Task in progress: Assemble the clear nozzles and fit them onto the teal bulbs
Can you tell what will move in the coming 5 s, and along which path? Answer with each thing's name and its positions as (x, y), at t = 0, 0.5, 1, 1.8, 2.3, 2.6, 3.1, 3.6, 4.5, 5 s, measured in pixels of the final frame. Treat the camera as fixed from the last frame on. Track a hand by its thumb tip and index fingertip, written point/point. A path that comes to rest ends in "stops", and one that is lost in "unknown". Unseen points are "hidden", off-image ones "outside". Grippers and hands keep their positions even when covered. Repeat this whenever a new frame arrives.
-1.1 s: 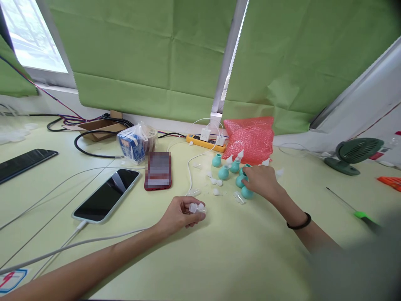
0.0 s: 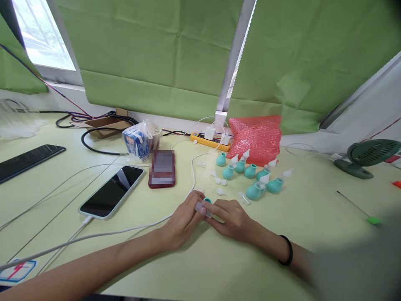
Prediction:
teal bulb: (207, 201) (195, 207) (193, 214) (194, 214) (193, 212) (191, 208) (191, 208) (191, 211) (193, 218) (192, 213)
clear nozzle tube: (203, 209) (215, 198) (210, 211) (207, 211) (207, 209) (205, 203) (205, 203) (205, 207) (206, 214) (207, 208)
white nozzle tip: (224, 182) (224, 182) (224, 182) (224, 182) (223, 183) (224, 186) (215, 198) (216, 203) (216, 211) (217, 202)
left hand: (205, 207)/(209, 207) (198, 215)/(203, 197) (206, 218)/(204, 213) (207, 215)/(204, 211) (208, 214)/(205, 209) (207, 209)/(203, 206) (207, 210)/(204, 205) (208, 213)/(206, 211) (207, 219)/(208, 216) (208, 216)/(206, 206)
right hand: (208, 217)/(201, 205) (214, 203)/(209, 197) (213, 218)/(204, 210) (205, 209)/(203, 220) (225, 185)/(224, 183) (224, 190)/(222, 186) (216, 208)/(218, 195) (217, 215)/(212, 198) (216, 222)/(211, 209) (217, 214)/(210, 200)

